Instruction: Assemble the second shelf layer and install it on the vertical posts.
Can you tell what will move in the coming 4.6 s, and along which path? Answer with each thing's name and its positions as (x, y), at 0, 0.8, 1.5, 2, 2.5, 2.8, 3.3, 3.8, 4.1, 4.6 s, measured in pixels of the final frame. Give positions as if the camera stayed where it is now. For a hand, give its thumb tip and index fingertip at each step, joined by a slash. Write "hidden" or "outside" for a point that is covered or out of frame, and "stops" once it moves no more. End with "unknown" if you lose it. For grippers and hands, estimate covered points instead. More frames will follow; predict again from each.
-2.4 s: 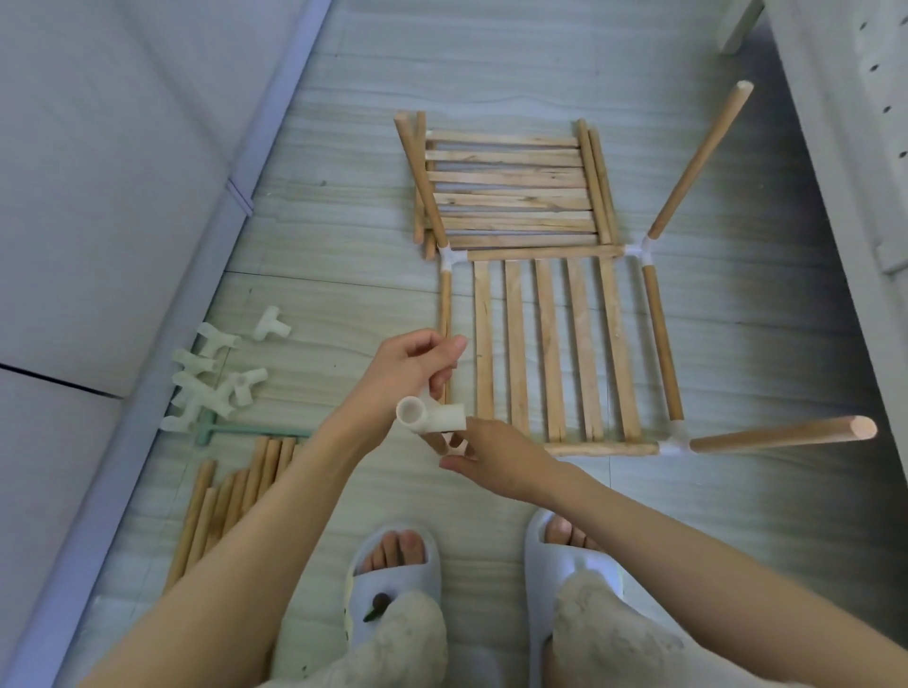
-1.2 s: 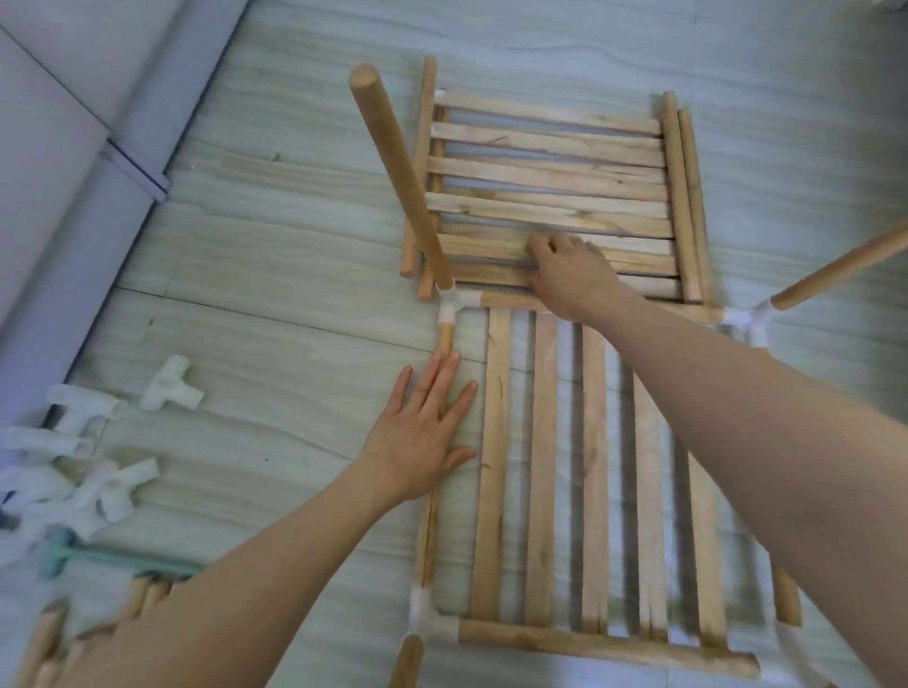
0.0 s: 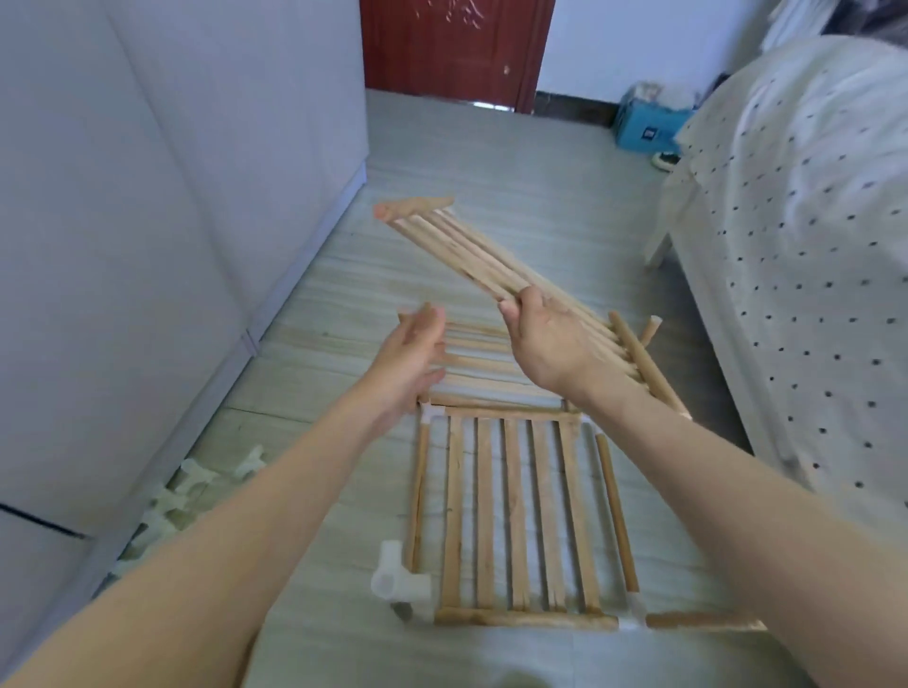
slatted wooden shelf panel: (525, 291) (567, 411) (589, 471) (588, 453) (580, 442) (566, 418) (570, 430) (549, 425) (572, 451) (561, 467)
wooden rack base with four posts: (514, 511) (514, 511) (514, 511) (517, 514) (517, 517) (516, 518) (518, 522) (518, 525) (528, 529) (523, 541)
white plastic corner connector: (397, 579) (397, 579) (397, 579) (399, 589) (409, 594) (410, 593) (411, 598) (407, 607) hidden hidden
left hand: (444, 308)/(445, 313) (413, 279)/(447, 292) (422, 508)/(424, 506) (385, 521)/(416, 522) (398, 525)/(428, 526) (398, 528)/(423, 516) (398, 530)/(422, 516) (405, 526)/(430, 521) (460, 539)/(445, 535) (479, 608)/(463, 602)
right hand: (505, 298)/(518, 306) (508, 425)/(540, 454) (539, 438)/(527, 446) (533, 424)/(521, 431) (520, 425)/(515, 433) (508, 406)/(505, 413) (510, 412)/(504, 419) (494, 407)/(498, 422) (514, 442)/(506, 452) (496, 451)/(496, 469)

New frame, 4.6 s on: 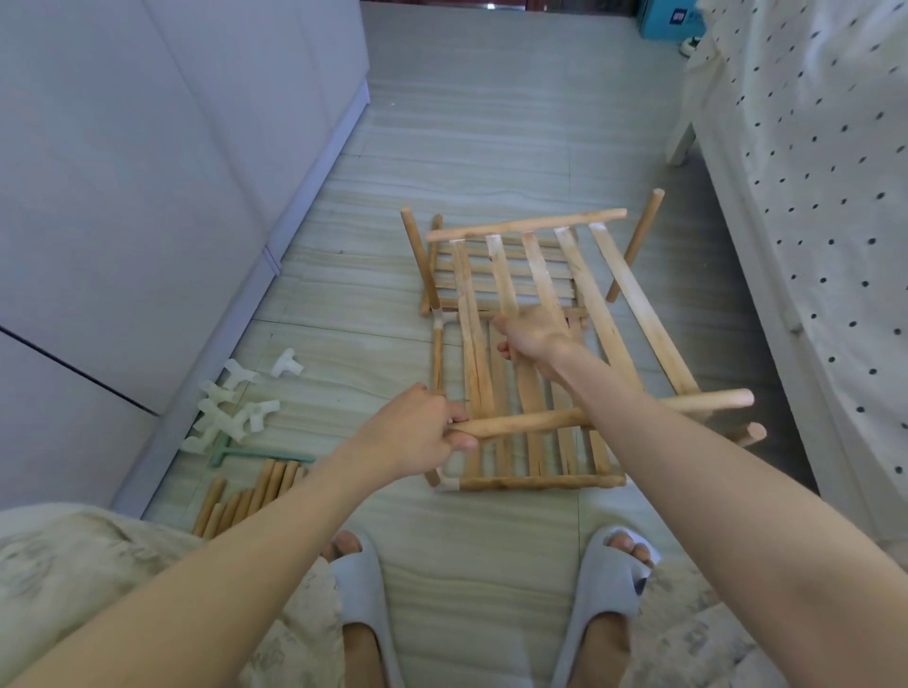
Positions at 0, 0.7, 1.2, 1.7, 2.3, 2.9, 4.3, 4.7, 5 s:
slatted wooden shelf panel: (550, 315) (538, 336) (535, 353) (522, 343) (538, 346) (547, 307) (521, 278) (518, 239) (532, 232)
wooden rack base with four posts: (525, 400) (555, 403) (562, 389) (540, 370) (562, 363) (574, 368) (568, 370) (534, 350) (529, 345)
white plastic corner connector: hidden hidden (603, 467) (646, 431) (646, 431) (665, 439) (711, 415) (628, 405) (621, 396)
left hand: (479, 433)/(466, 433) (550, 415)/(541, 436) (623, 436)/(623, 424) (580, 382)/(593, 371) (600, 322)/(587, 340) (650, 316)/(619, 343) (694, 296)/(651, 321) (659, 290)/(613, 312) (660, 291)/(617, 314)
right hand: (495, 315)/(495, 333) (586, 351)/(592, 366) (614, 359)/(620, 337) (613, 338)/(599, 318) (632, 459)/(618, 439) (632, 453)/(624, 467) (680, 427)/(673, 430) (608, 422)/(602, 430) (600, 414)/(600, 427)

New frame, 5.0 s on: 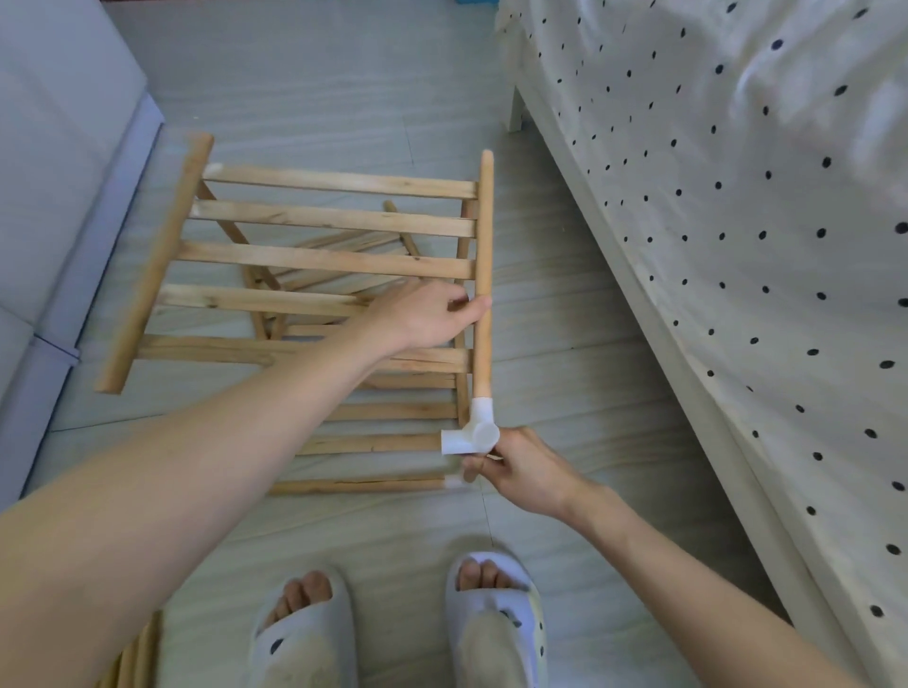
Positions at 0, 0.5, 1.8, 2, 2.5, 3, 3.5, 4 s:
slatted wooden shelf panel: (324, 262) (340, 315) (385, 341) (364, 317) (305, 267) (298, 280) (290, 294) (288, 294)
wooden rack base with four posts: (366, 394) (364, 396) (353, 397) (356, 396) (351, 398) (353, 399) (351, 401) (345, 400)
white plastic corner connector: (475, 431) (482, 446) (484, 435) (488, 429) (467, 450) (464, 457) (456, 463) (452, 465)
left hand: (490, 296)/(456, 330) (478, 316)/(465, 346) (463, 376)/(468, 392) (460, 365)/(463, 378) (454, 393)/(448, 363) (449, 488)/(454, 370) (446, 487)/(450, 380) (446, 488)/(447, 377)
right hand: (465, 452)/(472, 463) (459, 475)/(459, 420) (472, 473)/(485, 350) (466, 469)/(494, 352) (445, 487)/(478, 366) (438, 499)/(464, 374) (449, 508)/(452, 382) (437, 297)/(432, 323)

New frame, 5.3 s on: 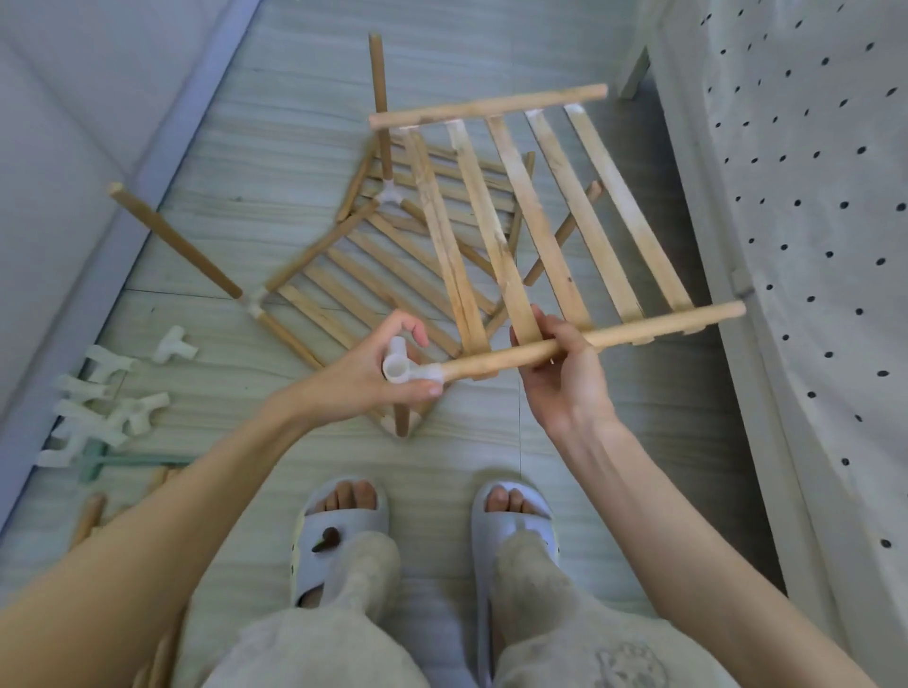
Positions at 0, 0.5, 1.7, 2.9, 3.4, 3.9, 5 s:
slatted wooden shelf panel: (539, 227) (510, 221) (496, 204) (514, 248) (512, 227) (519, 207) (455, 208)
wooden rack base with four posts: (390, 301) (376, 290) (379, 292) (392, 275) (383, 257) (386, 258) (405, 285)
white plastic corner connector: (404, 367) (375, 359) (376, 351) (346, 316) (332, 314) (342, 312) (333, 346)
left hand: (441, 388)/(428, 343) (403, 340)/(401, 341) (403, 333)/(394, 336) (381, 305)/(377, 291) (357, 285)/(346, 291) (373, 285)/(368, 317) (376, 369)/(369, 381)
right hand: (535, 318)/(537, 312) (511, 313)/(503, 306) (503, 311)/(540, 314) (417, 357)/(443, 342) (393, 359)/(419, 334) (406, 348)/(448, 328) (385, 344)/(423, 324)

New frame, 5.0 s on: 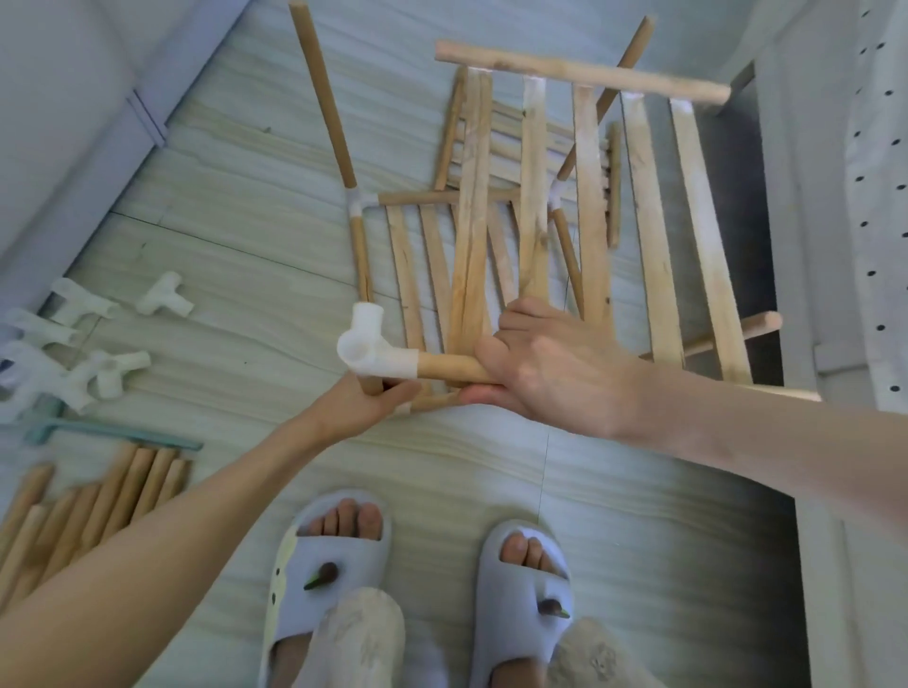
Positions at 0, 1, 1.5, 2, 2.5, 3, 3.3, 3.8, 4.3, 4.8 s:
slatted wooden shelf panel: (590, 227) (495, 183) (499, 200) (488, 230) (477, 230) (483, 235) (485, 240) (482, 243) (499, 240) (529, 239)
wooden rack base with four posts: (468, 291) (443, 296) (440, 293) (439, 286) (438, 283) (437, 285) (441, 285) (438, 292) (451, 296) (472, 289)
white plastic corner connector: (369, 346) (275, 303) (261, 280) (270, 285) (266, 276) (283, 287) (284, 286) (285, 289) (347, 298) (370, 281)
left hand: (414, 383)/(405, 398) (306, 371)/(335, 329) (307, 241)/(293, 254) (292, 252)/(291, 245) (300, 248)/(307, 242) (287, 267)/(305, 242) (288, 271)/(294, 241) (285, 264)/(289, 231) (335, 257)/(371, 247) (349, 232)/(371, 243)
right hand: (459, 380)/(505, 359) (351, 340)/(390, 311) (350, 329)/(398, 313) (347, 333)/(394, 328) (355, 322)/(394, 314) (376, 324)/(405, 329) (367, 332)/(400, 338) (368, 323)/(399, 323) (430, 314)/(442, 315) (465, 340)/(462, 271)

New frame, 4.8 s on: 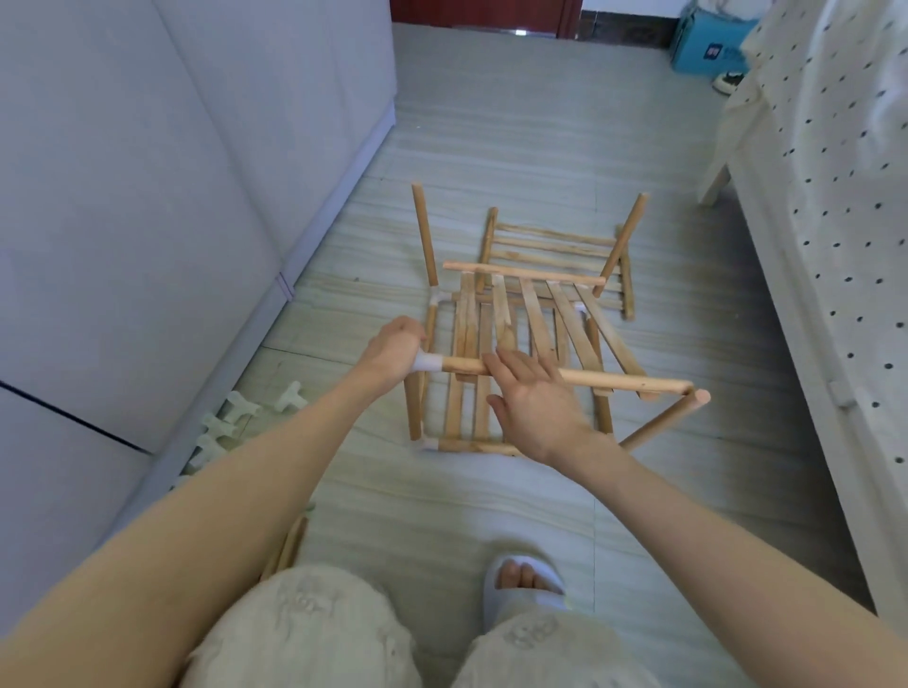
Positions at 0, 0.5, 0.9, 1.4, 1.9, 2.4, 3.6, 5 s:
white plastic corner connector: (289, 399) (289, 399) (289, 399) (305, 413) (325, 307) (683, 300) (710, 375) (688, 367)
left hand: (410, 334)/(425, 339) (333, 353)/(348, 347) (255, 432)/(260, 404) (304, 415)/(309, 402) (307, 310)/(326, 280) (723, 242)/(717, 239) (642, 383)/(648, 371) (657, 375)/(668, 357)
right hand: (488, 393)/(483, 348) (409, 430)/(402, 415) (353, 445)/(356, 435) (360, 454)/(365, 446) (389, 335)/(382, 345) (652, 309)/(671, 254) (711, 362)/(721, 366) (721, 383)/(702, 361)

